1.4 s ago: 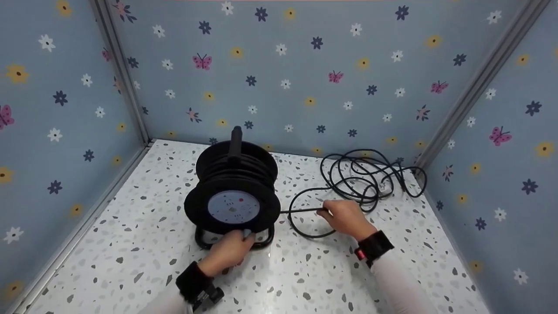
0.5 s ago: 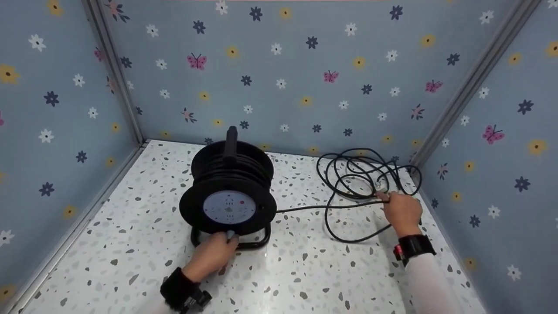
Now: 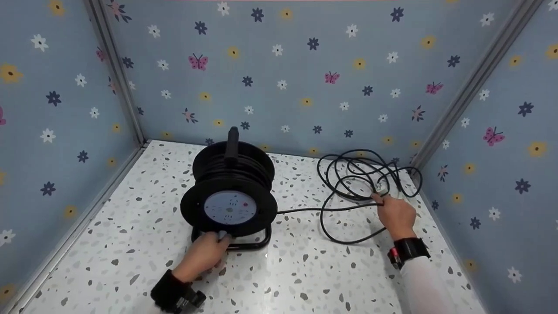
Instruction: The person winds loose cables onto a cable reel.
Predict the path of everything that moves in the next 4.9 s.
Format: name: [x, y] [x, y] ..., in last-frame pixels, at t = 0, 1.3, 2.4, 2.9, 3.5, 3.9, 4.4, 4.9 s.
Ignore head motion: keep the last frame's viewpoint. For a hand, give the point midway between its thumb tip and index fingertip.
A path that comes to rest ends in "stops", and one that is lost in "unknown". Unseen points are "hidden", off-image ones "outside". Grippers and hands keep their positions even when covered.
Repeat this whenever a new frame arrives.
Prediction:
left hand: [222, 241] [194, 228] [197, 203] [207, 198] [233, 196] [240, 199] stops
right hand: [373, 200] [344, 203] [309, 209] [298, 212] [287, 216] [289, 216] [307, 219] [320, 223]

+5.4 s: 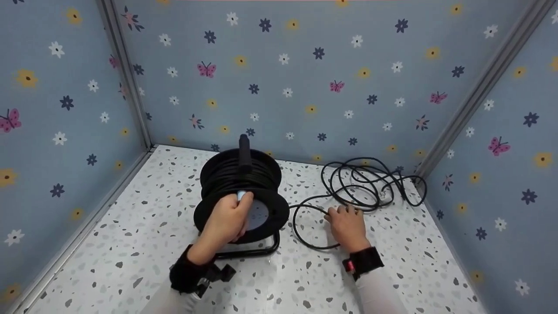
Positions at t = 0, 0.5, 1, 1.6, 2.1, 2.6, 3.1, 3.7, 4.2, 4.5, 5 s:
black power cable: [357, 194] [358, 194] [359, 194] [359, 194] [359, 194] [359, 195] [360, 195] [364, 195] [365, 195] stops
left hand: [243, 203] [243, 203] [244, 203] [244, 203] [260, 203] [279, 224] [251, 244] [239, 246] [236, 246] stops
right hand: [322, 211] [335, 208] [339, 202] [339, 202] [331, 206] [307, 214] [307, 215] [334, 218] [357, 214] [369, 207] [380, 208]

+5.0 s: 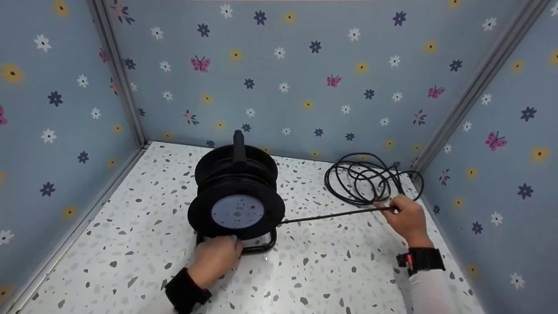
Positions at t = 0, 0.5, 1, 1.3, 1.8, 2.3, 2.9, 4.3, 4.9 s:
left hand: [230, 243] [229, 244] [222, 243] [219, 242] [213, 235] [198, 222] [197, 195] [261, 200] [269, 210]
right hand: [377, 204] [391, 203] [404, 205] [402, 214] [394, 219] [382, 226] [347, 222] [297, 221] [290, 223]

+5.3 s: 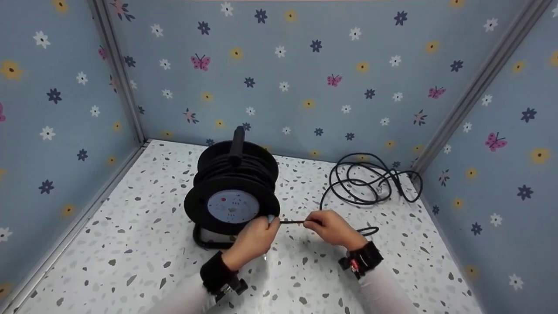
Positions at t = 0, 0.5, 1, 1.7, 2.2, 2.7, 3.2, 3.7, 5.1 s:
black power cable: [363, 193] [367, 193] [369, 197] [372, 196] [375, 198] [382, 201] [381, 200] stops
left hand: [267, 220] [258, 231] [256, 232] [252, 232] [252, 232] [249, 233] [233, 237] [223, 235] [192, 213]
right hand: [298, 221] [334, 219] [366, 211] [387, 203] [403, 204] [432, 208] [413, 215] [401, 223] [365, 221]

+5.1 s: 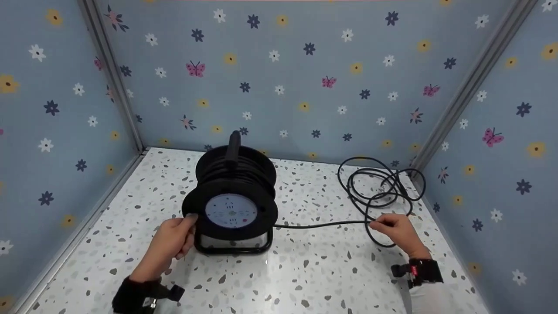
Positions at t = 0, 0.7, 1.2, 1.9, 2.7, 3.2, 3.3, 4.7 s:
left hand: [190, 219] [199, 200] [210, 195] [226, 196] [262, 207] [272, 222] [271, 225] [242, 242]
right hand: [365, 222] [343, 224] [332, 220] [321, 224] [308, 229] [300, 233] [299, 234] [284, 232]

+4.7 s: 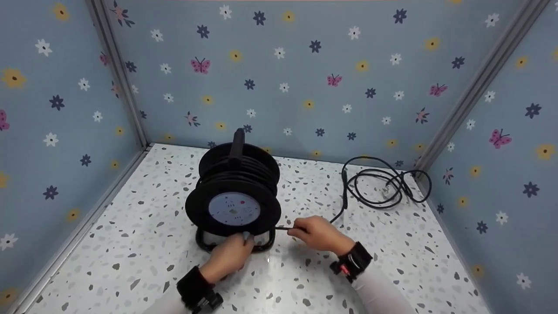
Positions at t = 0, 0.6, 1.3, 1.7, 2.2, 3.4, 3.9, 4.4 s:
left hand: [244, 240] [242, 239] [239, 239] [233, 240] [221, 240] [195, 208] [208, 194] [222, 192]
right hand: [287, 230] [348, 217] [399, 206] [403, 225] [389, 218] [345, 219] [329, 218] [315, 219]

